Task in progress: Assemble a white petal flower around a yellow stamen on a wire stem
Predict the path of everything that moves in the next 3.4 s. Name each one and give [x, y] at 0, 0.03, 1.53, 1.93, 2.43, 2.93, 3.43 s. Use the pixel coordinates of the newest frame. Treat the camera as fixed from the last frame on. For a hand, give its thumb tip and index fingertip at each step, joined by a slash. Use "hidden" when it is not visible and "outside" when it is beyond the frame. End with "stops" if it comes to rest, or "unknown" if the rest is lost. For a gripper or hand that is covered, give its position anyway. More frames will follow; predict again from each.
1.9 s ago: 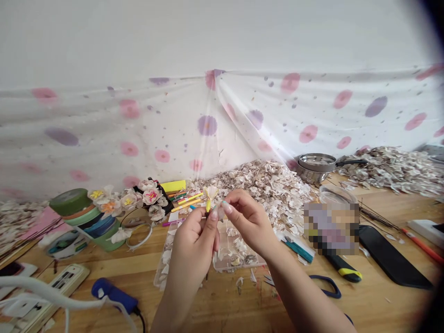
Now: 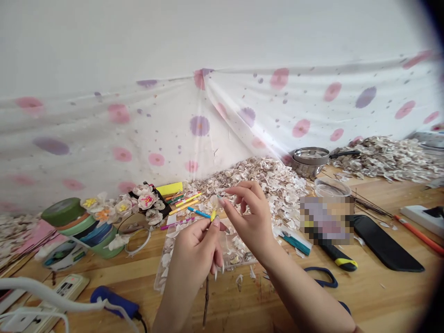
white flower with yellow stamen on wire stem: [213, 215] [213, 214] [210, 222] [209, 222] [211, 226] stops
white petal: [216, 203] [216, 202] [216, 207] [215, 207] [218, 211] [227, 224] [230, 223]
left hand: [223, 217]/[225, 233] [223, 217]/[225, 233] [216, 227]/[216, 259] [215, 229]/[216, 261] [213, 231]/[212, 268] [220, 229]/[217, 266] [217, 232]/[216, 269]
right hand: [224, 199]/[225, 193] [225, 198]/[226, 191] [230, 229]/[220, 220] [231, 229]/[220, 219] [235, 233]/[225, 225] [244, 237]/[233, 230] [243, 236]/[230, 229]

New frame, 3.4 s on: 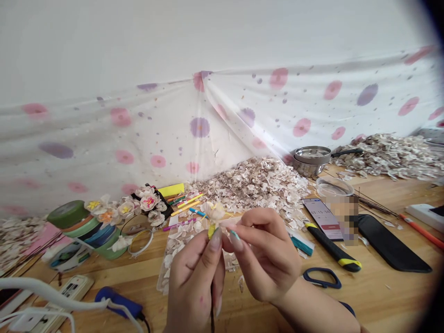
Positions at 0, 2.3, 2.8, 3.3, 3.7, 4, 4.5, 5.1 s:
white flower with yellow stamen on wire stem: [212, 229] [217, 254] [215, 259] [212, 264] [194, 234] [191, 220] [197, 223] [183, 221]
white petal: [228, 224] [222, 267] hidden hidden hidden hidden hidden hidden
left hand: [216, 233]/[216, 270] [225, 260]/[240, 264] unknown
right hand: [241, 237]/[228, 229] [241, 280]/[217, 272] unknown

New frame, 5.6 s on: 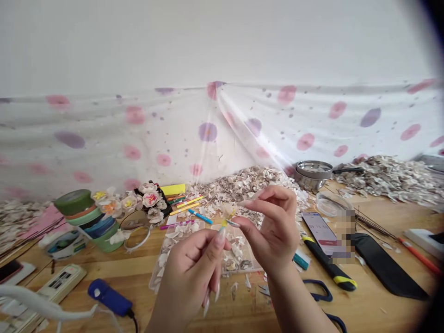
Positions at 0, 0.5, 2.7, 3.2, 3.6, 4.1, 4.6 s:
white flower with yellow stamen on wire stem: [224, 224] [230, 228] [181, 225] [170, 224] [170, 210] [172, 205] [175, 204]
blue hot glue gun: [110, 297] [110, 297] hidden hidden [253, 223] [233, 237] [233, 235]
left hand: [224, 231]/[227, 251] [231, 235]/[232, 255] [166, 243]/[199, 252] [154, 243]/[184, 247] [163, 223]/[183, 230] [170, 220]/[184, 223] [173, 220]/[188, 226]

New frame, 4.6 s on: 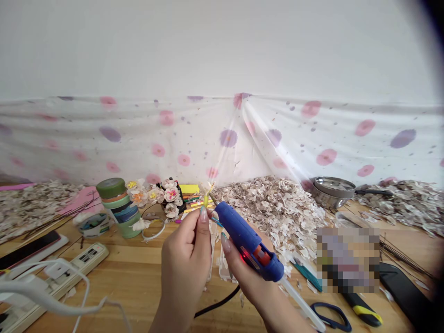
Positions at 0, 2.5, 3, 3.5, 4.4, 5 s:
white flower with yellow stamen on wire stem: [206, 200] [234, 229] [250, 229] [139, 198] [162, 197] [162, 197]
left hand: [205, 213]/[214, 222] [222, 251]/[241, 254] [238, 249]/[254, 260] [139, 209]/[155, 219] [159, 205]/[172, 215] [162, 204]/[175, 214]

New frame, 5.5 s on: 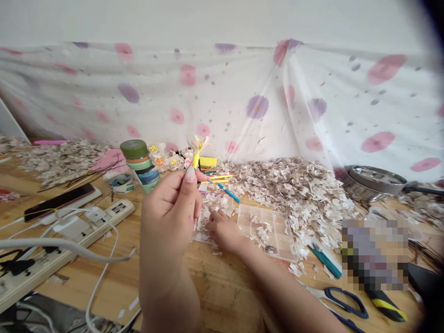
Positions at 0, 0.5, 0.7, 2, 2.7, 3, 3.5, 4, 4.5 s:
white flower with yellow stamen on wire stem: [196, 160] [196, 161] [196, 160] [215, 166] [250, 220] [254, 224] [257, 229] [261, 218] [253, 217]
white petal: hidden hidden hidden hidden [289, 240] [285, 235] [278, 232] [329, 222] [295, 244]
left hand: [194, 168]/[206, 182] [195, 168]/[207, 183] [194, 170]/[207, 186] [211, 176]/[218, 189] [235, 219]/[236, 232] [234, 226]/[241, 233] [234, 230]/[237, 241] [241, 217]/[232, 228] [221, 223]/[228, 218]
right hand: [211, 231]/[208, 232] [205, 226]/[205, 223] [203, 226]/[205, 223] [210, 220]/[210, 220] [297, 251]/[295, 245] [295, 245]/[291, 239] [287, 245]/[282, 234] [342, 238]/[332, 230] [307, 260]/[304, 251]

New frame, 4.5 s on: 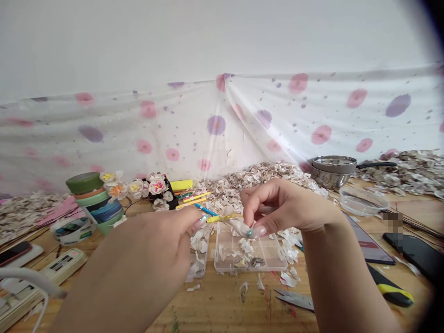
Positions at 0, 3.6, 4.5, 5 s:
right hand: [254, 240]/[250, 232] [234, 228]/[233, 232] [236, 223]/[234, 229] [236, 220]/[235, 226]

